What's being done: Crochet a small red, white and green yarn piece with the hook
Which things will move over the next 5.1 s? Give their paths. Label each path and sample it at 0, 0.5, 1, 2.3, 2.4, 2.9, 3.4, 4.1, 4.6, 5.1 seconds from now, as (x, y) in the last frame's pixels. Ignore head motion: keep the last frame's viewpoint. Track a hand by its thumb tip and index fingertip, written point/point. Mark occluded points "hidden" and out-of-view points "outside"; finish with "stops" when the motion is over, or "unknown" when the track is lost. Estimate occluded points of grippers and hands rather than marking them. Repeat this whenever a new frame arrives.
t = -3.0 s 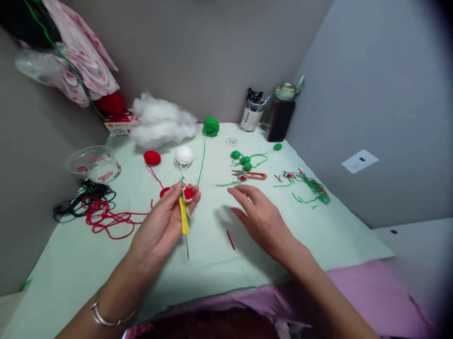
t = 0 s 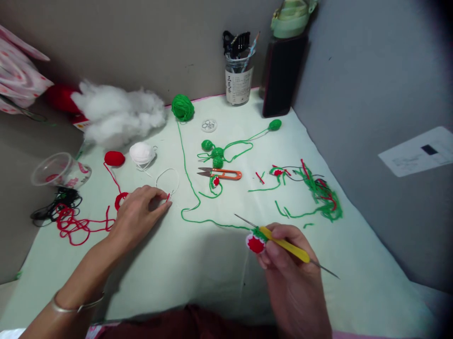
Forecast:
yellow-handled crochet hook: (285, 246) (290, 245) (290, 252) outside outside outside outside hidden outside outside
small red, white and green crochet piece: (256, 242) (260, 239) (260, 249) outside outside outside outside outside outside outside
short red yarn scrap: (168, 197) (173, 186) (181, 172) (237, 201) stops
right hand: (265, 238)/(273, 236) (270, 235)/(277, 237) (269, 244)/(278, 248) outside outside/(181, 333) outside outside outside outside outside

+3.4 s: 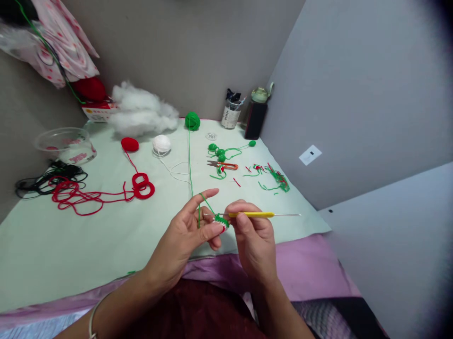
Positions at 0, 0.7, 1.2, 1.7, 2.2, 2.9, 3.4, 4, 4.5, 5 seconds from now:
yellow-handled crochet hook: (255, 215) (262, 227) (256, 216) (259, 218) (268, 224) (268, 234) (267, 225) (258, 224) (265, 223) (260, 216)
small red, white and green crochet piece: (222, 223) (224, 227) (223, 226) (222, 223) (216, 224) (217, 225) (216, 221) (217, 226) (212, 220) (217, 227)
left hand: (226, 221)/(218, 190) (229, 227)/(220, 194) (229, 226)/(219, 194) (226, 223)/(221, 197) (222, 220)/(217, 197) (222, 219)/(217, 199) (220, 217)/(219, 198) (220, 221)/(220, 203) (217, 216)/(218, 202) (221, 221)/(220, 205)
right hand: (238, 213)/(228, 211) (243, 216)/(236, 226) (242, 211)/(236, 220) (239, 215)/(232, 215) (245, 221)/(234, 224) (242, 225)/(231, 224) (245, 220)/(234, 222) (235, 219)/(226, 220) (240, 218)/(231, 219) (244, 215)/(232, 219)

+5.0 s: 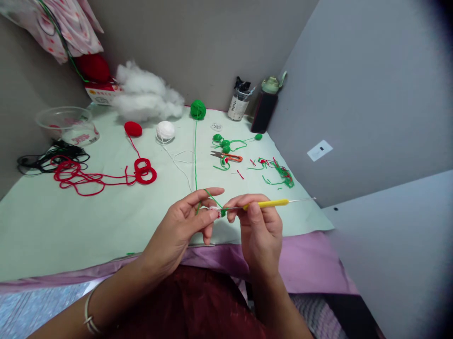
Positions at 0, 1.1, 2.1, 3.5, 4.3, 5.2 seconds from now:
yellow-handled crochet hook: (268, 204) (262, 229) (256, 244) (272, 209) (253, 235) (262, 213)
left hand: (225, 207)/(225, 191) (223, 202)/(228, 194) (224, 209)/(219, 189) (225, 207)/(224, 192) (228, 211)/(226, 191) (229, 213)/(220, 182)
right hand: (250, 202)/(236, 206) (235, 214)/(226, 207) (229, 225)/(218, 217) (249, 206)/(236, 207) (225, 216)/(217, 208) (240, 206)/(229, 208)

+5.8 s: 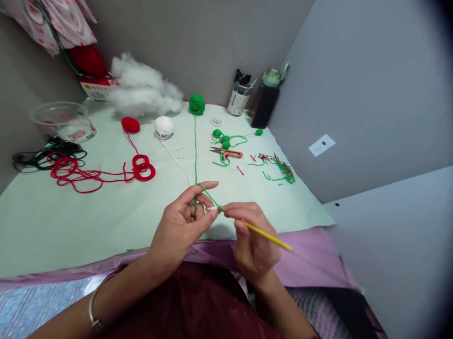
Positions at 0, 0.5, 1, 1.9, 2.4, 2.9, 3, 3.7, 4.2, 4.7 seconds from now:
yellow-handled crochet hook: (266, 235) (264, 214) (267, 211) (270, 232) (247, 240) (265, 205) (265, 202) (268, 205) (278, 210) (274, 211)
small red, white and green crochet piece: (215, 209) (224, 211) (220, 207) (218, 206) (217, 212) (219, 209) stops
left hand: (223, 209)/(218, 184) (228, 207)/(225, 185) (222, 204)/(222, 185) (222, 203)/(223, 188) (223, 202)/(226, 190) (222, 203)/(224, 189) (221, 204)/(224, 188) (224, 207)/(224, 191) (221, 205)/(219, 202) (222, 204)/(218, 204)
right hand: (238, 222)/(224, 214) (240, 205)/(228, 207) (242, 204)/(231, 205) (237, 214)/(226, 207) (226, 216)/(218, 208) (241, 201)/(229, 201) (244, 200)/(234, 201) (244, 200)/(234, 200) (254, 203)/(243, 201) (248, 203)/(237, 205)

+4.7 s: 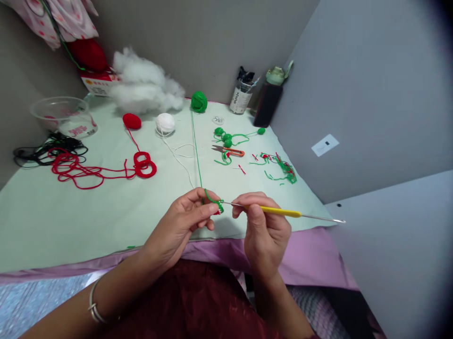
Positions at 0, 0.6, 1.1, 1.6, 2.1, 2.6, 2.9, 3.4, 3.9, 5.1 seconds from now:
yellow-handled crochet hook: (277, 211) (267, 225) (263, 215) (266, 199) (271, 228) (265, 211) (250, 237) (262, 209) (271, 208) (270, 222)
left hand: (224, 203)/(220, 203) (228, 207)/(228, 197) (230, 212)/(223, 178) (226, 204)/(221, 181) (223, 205)/(219, 184) (227, 203)/(224, 180) (221, 199)/(224, 187) (224, 201)/(220, 178) (222, 202)/(219, 186) (221, 201)/(219, 187)
right hand: (251, 203)/(239, 204) (238, 212)/(229, 209) (235, 209)/(225, 208) (245, 197)/(237, 200) (235, 217)/(227, 210) (237, 202)/(229, 202) (229, 211)/(221, 205) (235, 203)/(229, 202) (245, 201)/(237, 202) (239, 211)/(230, 209)

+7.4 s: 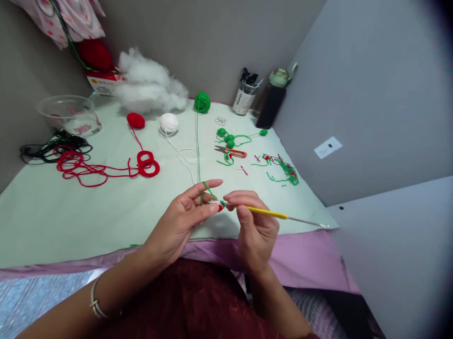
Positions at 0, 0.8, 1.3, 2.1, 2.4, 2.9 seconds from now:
yellow-handled crochet hook: (266, 212) (252, 233) (263, 199) (265, 212) (243, 241) (264, 199)
left hand: (221, 202)/(219, 180) (222, 201)/(225, 189) (222, 204)/(223, 188) (221, 200)/(220, 180) (222, 201)/(225, 188) (221, 203)/(222, 186)
right hand: (239, 203)/(230, 203) (228, 212)/(219, 205) (245, 197)/(233, 200) (241, 203)/(229, 203) (225, 213)/(217, 206) (245, 197)/(233, 200)

